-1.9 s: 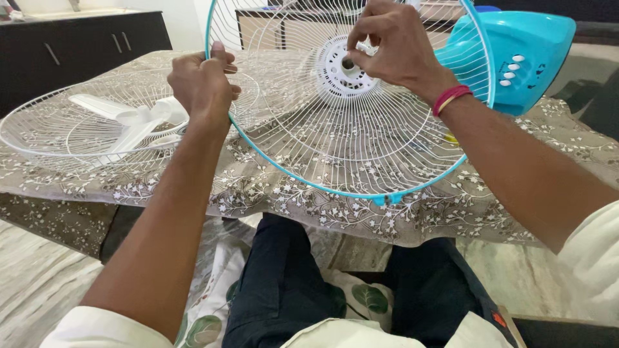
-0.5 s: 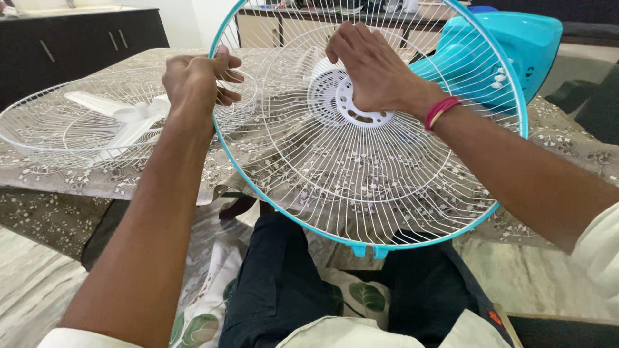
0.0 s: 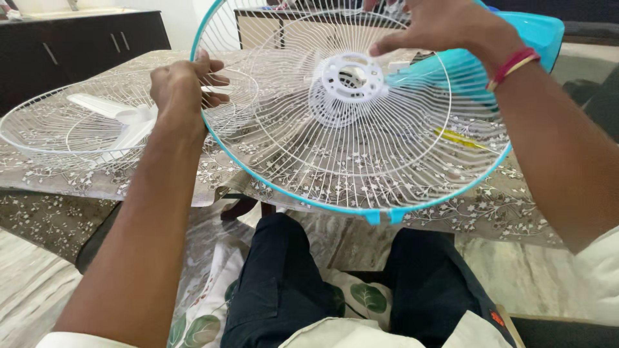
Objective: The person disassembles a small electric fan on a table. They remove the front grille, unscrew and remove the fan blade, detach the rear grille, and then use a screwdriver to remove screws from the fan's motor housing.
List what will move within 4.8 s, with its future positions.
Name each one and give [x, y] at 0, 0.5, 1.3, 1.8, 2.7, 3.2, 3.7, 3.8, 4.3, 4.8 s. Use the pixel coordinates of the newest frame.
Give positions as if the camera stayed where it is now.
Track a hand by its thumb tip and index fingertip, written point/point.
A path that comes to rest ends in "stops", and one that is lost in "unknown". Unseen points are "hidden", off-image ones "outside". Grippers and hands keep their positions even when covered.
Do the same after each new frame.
white wire fan grille with turquoise rim: [352, 77] [272, 21] [146, 59] [148, 92] [153, 97] stops
white cylindrical motor cover: [332, 82] [332, 82] [332, 82] [332, 82] [332, 82] [337, 69] stops
left hand: [200, 55]/[215, 68] [126, 58]/[148, 60] [1, 100]/[15, 115] [18, 94]/[19, 101] [289, 100]/[288, 89] [321, 110]/[311, 104] [327, 112]/[309, 100] [329, 110]/[312, 100] [325, 97]/[313, 89] [328, 97]/[317, 82]

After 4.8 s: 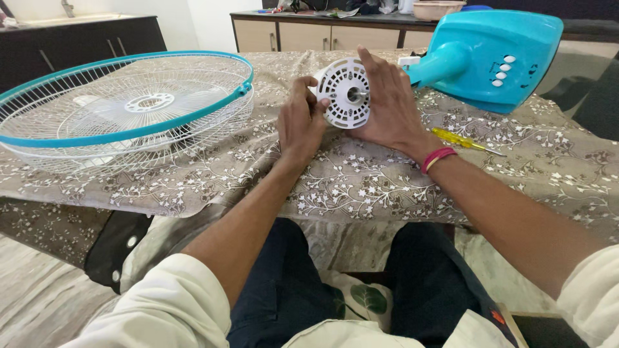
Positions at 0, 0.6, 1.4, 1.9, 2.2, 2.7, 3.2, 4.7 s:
white cylindrical motor cover: [331, 73] [332, 66] [328, 81] [326, 87] [326, 88] [327, 88] [327, 91] [324, 96]
left hand: [325, 100]/[313, 85] [320, 115]/[303, 64] [344, 123]/[315, 63] [356, 132]/[318, 60] [352, 132]/[326, 68] [356, 133]/[327, 69] [351, 136]/[329, 72] [349, 137]/[331, 83]
right hand: [346, 127]/[363, 48] [356, 113]/[384, 40] [359, 133]/[351, 54] [367, 97]/[366, 67] [368, 102]/[372, 78] [364, 97]/[342, 64] [363, 103]/[347, 75] [346, 121]/[332, 87]

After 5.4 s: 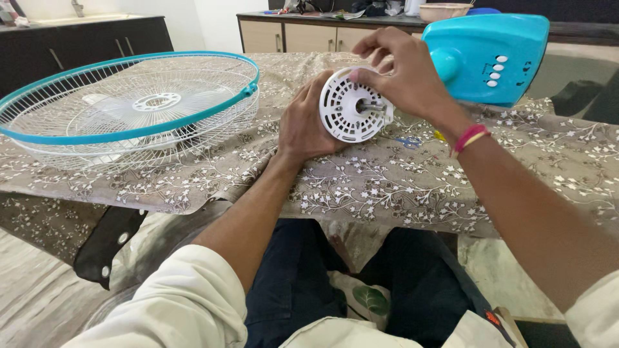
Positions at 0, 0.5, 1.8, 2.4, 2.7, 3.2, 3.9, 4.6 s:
left hand: [361, 133]/[332, 70] [360, 130]/[328, 68] [359, 129]/[328, 67] [354, 127]/[325, 66] [350, 126]/[327, 65] [348, 125]/[322, 63] [353, 128]/[332, 63] [355, 122]/[333, 62]
right hand: [352, 76]/[362, 55] [390, 103]/[386, 112] [373, 109]/[377, 115] [372, 109]/[370, 117] [363, 117]/[360, 123] [358, 116]/[352, 122] [354, 107]/[351, 117] [360, 100]/[360, 111]

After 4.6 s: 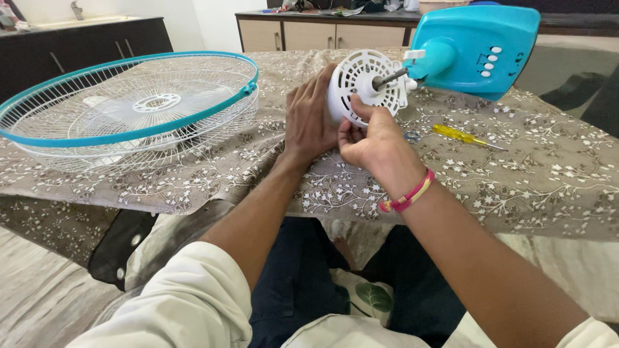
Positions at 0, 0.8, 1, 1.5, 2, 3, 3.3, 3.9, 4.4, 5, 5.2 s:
white cylindrical motor cover: [335, 91] [328, 90] [329, 91] [333, 96] [334, 101] [323, 97] [333, 97] [337, 88] [331, 83] [320, 89] [319, 86]
left hand: [352, 120]/[329, 60] [357, 130]/[332, 68] [357, 132]/[335, 74] [357, 140]/[343, 77] [358, 138]/[335, 70] [291, 93]/[309, 103] [302, 92]/[304, 93] [300, 82]/[317, 95] [300, 84]/[310, 80] [294, 90]/[304, 80] [294, 89]/[298, 84]
right hand: [357, 97]/[357, 109] [358, 100]/[330, 64] [354, 115]/[341, 78] [363, 131]/[358, 96] [359, 129]/[342, 96] [335, 147]/[363, 85] [338, 148]/[374, 87] [346, 138]/[389, 87] [346, 131]/[389, 79] [345, 132]/[379, 85] [344, 132]/[375, 87]

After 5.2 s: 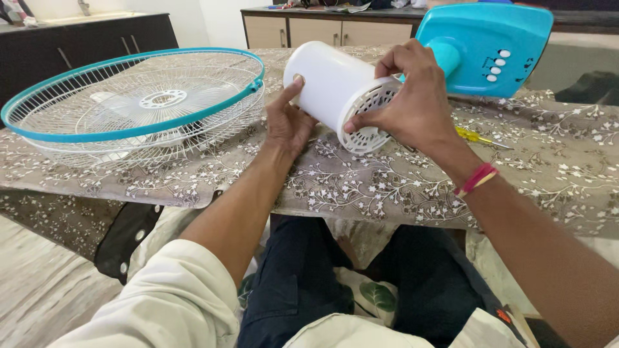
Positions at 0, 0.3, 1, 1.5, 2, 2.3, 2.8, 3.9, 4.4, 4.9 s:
white cylindrical motor cover: [326, 82] [323, 87] [303, 88] [312, 72] [357, 63] [357, 63] [352, 67] [325, 73] [301, 24] [289, 61]
left hand: [301, 85]/[305, 80] [294, 78]/[301, 83] [266, 76]/[285, 77] [281, 55]/[302, 60] [346, 83]/[341, 48] [352, 88]/[348, 87] [356, 70]/[332, 42] [297, 55]/[305, 52] [291, 47]/[293, 44] [284, 85]/[284, 83]
right hand: [351, 129]/[383, 84] [347, 132]/[376, 91] [344, 138]/[370, 97] [341, 138]/[368, 98] [342, 138]/[365, 99] [342, 137]/[364, 97] [343, 132]/[364, 97] [340, 133]/[362, 96] [340, 133]/[362, 97] [336, 131]/[351, 95]

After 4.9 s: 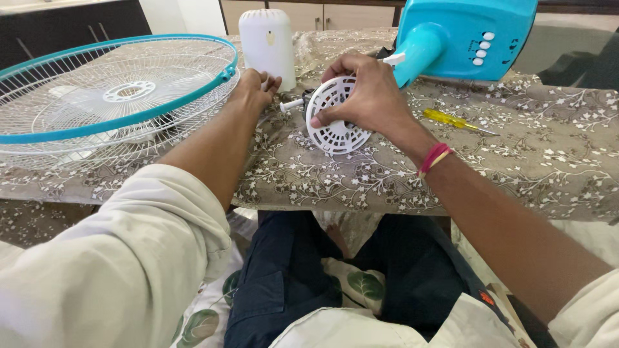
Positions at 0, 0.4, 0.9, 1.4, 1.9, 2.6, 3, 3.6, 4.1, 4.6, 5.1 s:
turquoise table fan body with motor: [421, 46] [423, 48] [422, 48] [430, 47] [417, 46] [433, 55] [451, 59] stops
yellow screwdriver: [456, 121] [456, 121] [456, 121] [456, 121] [456, 121] [456, 121] [456, 121] [456, 121] [440, 122] [402, 51] [364, 21]
left hand: [263, 75]/[263, 73] [260, 47]/[269, 61] [294, 66]/[299, 71] [305, 75]/[289, 69] [339, 86]/[332, 70] [338, 99]/[334, 77] [334, 96]/[332, 77] [295, 71]/[296, 66] [337, 71]/[331, 56] [344, 114]/[356, 81] [341, 118]/[361, 78]
right hand: [316, 122]/[329, 83] [310, 112]/[320, 83] [286, 83]/[300, 62] [353, 39]/[356, 33] [430, 68]/[435, 74] [413, 50]/[409, 60] [415, 54]/[415, 65] [415, 69]/[419, 85] [442, 132]/[459, 119] [422, 57]/[402, 42] [374, 23]/[384, 1]

